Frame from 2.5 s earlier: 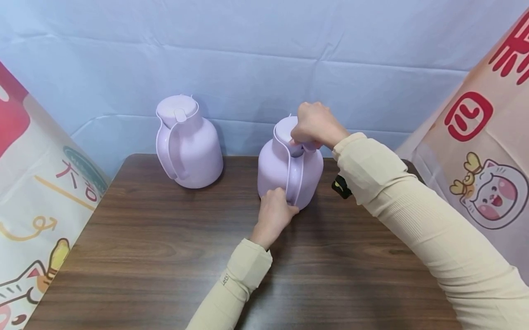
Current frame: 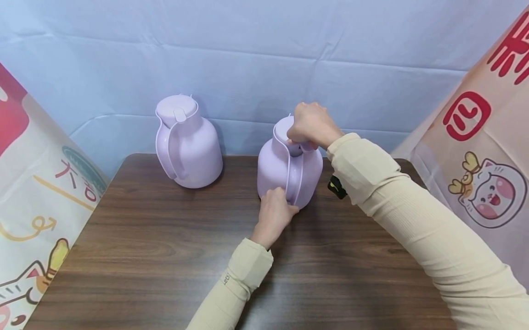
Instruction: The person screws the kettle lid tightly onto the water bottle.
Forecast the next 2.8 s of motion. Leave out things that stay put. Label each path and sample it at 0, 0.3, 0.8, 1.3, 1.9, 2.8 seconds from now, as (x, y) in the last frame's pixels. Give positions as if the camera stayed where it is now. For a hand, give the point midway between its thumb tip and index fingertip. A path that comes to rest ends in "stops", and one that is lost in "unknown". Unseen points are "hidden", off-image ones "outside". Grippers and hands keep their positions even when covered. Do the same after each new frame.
right hand: (302, 136) (302, 137) (301, 138) (302, 137) (307, 142) (329, 158)

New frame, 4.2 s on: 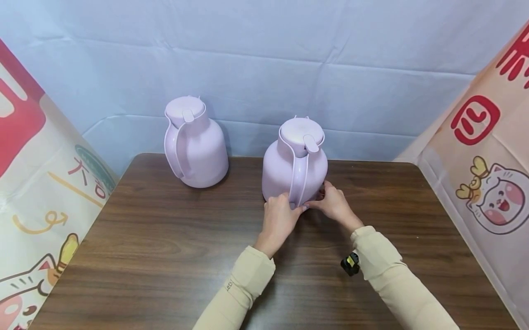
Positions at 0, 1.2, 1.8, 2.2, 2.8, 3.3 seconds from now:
lilac thermos kettle: (295, 171) (281, 169) (270, 165) (261, 162) (255, 157) (254, 152)
lilac kettle lid: (302, 132) (286, 129) (272, 126) (262, 122) (255, 117) (253, 113)
left hand: (305, 206) (287, 203) (274, 197) (266, 193) (260, 185) (258, 181)
right hand: (318, 193) (305, 190) (313, 190) (320, 195) (324, 200) (328, 203)

